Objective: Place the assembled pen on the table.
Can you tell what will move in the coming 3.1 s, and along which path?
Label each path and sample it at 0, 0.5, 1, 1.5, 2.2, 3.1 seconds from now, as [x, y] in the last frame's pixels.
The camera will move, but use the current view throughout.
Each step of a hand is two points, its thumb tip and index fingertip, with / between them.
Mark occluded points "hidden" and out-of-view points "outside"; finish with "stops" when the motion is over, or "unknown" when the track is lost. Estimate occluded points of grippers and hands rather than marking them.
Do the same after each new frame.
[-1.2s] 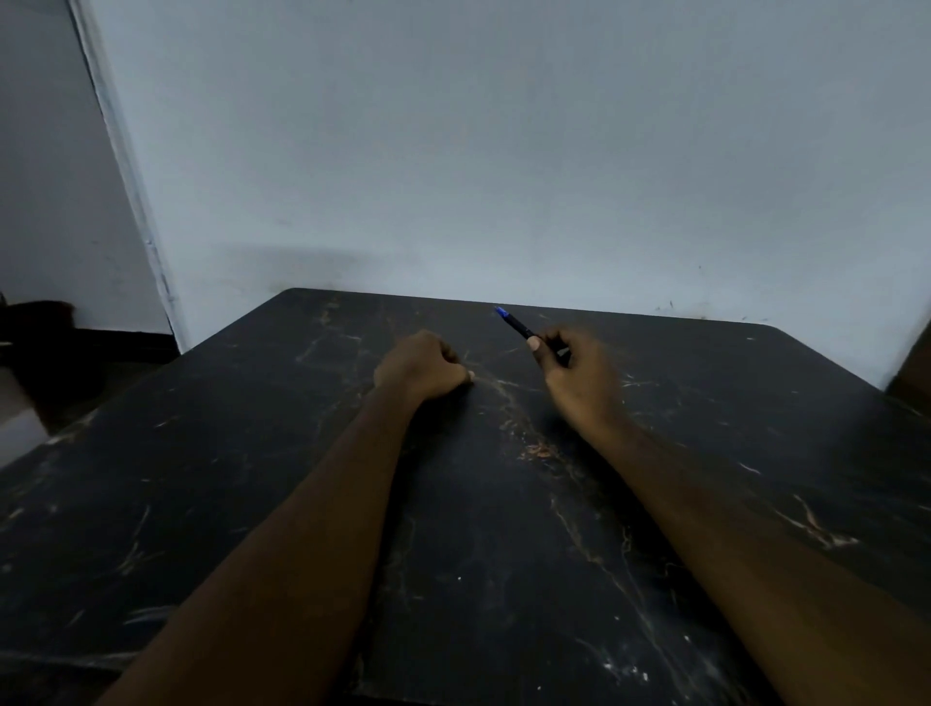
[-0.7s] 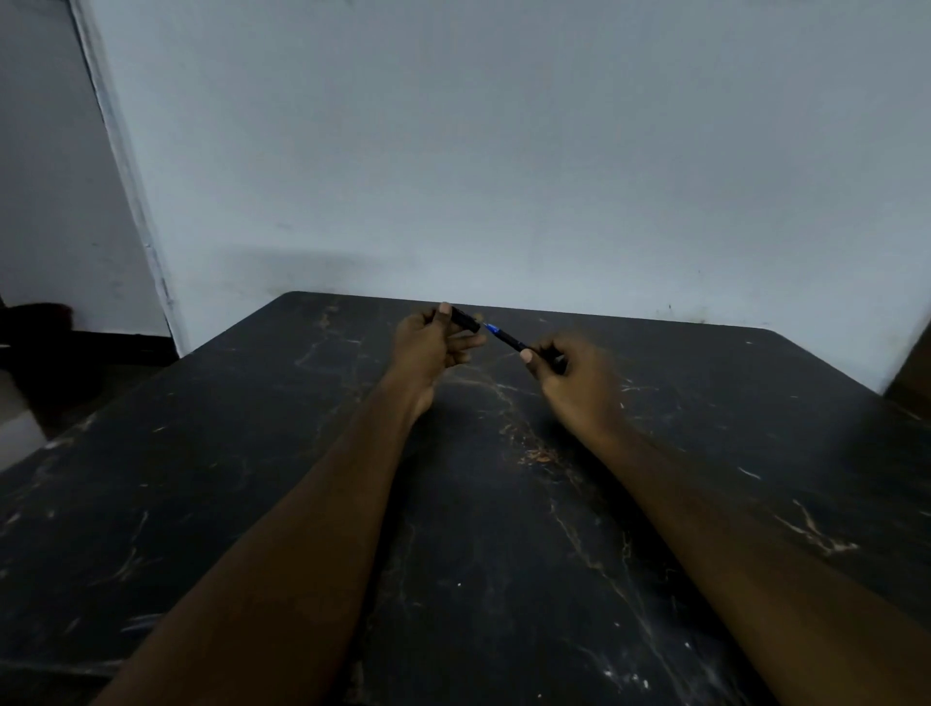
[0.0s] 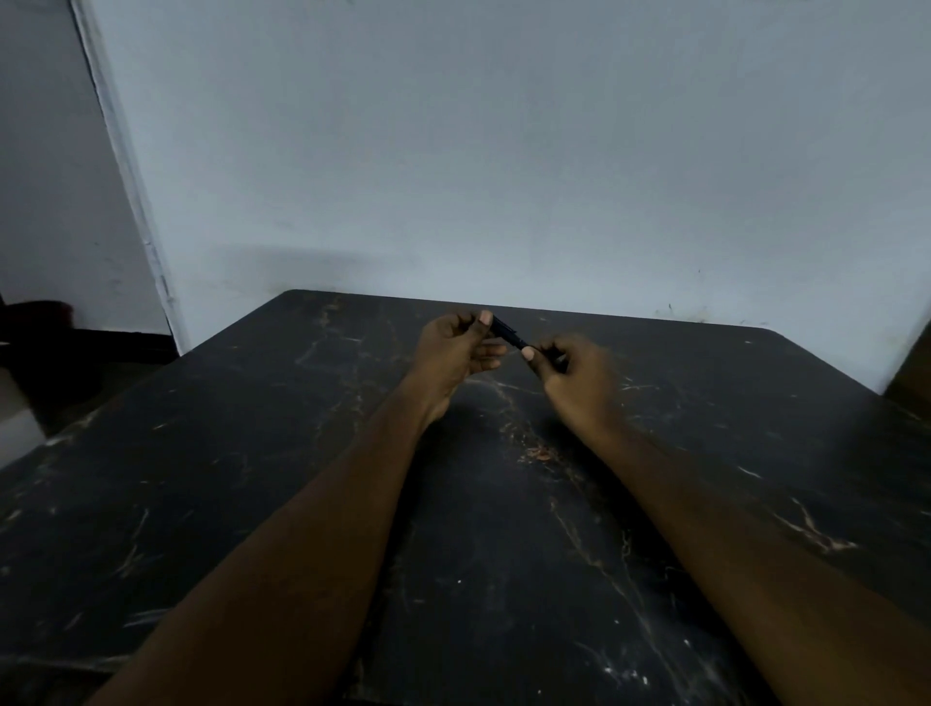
black pen with blue tip: [524, 346] [520, 354] [506, 350] [496, 411] [494, 424] hidden
black pen cap: [498, 328] [495, 338] [485, 336] [488, 373] hidden hidden
black pen barrel: hidden hidden hidden [571, 381] [525, 411] [504, 409]
pen refill with blue end: hidden hidden hidden [592, 372] hidden [565, 400]
left hand: [488, 314]/[497, 326] [486, 329]/[494, 337] [476, 318]/[486, 336] [493, 345]/[491, 353] [507, 375]/[504, 375] [511, 376]/[507, 362]
right hand: [526, 348]/[531, 359] [522, 355]/[524, 372] [510, 345]/[525, 381] [576, 373]/[589, 388] [523, 388]/[534, 407] [562, 390]/[575, 411]

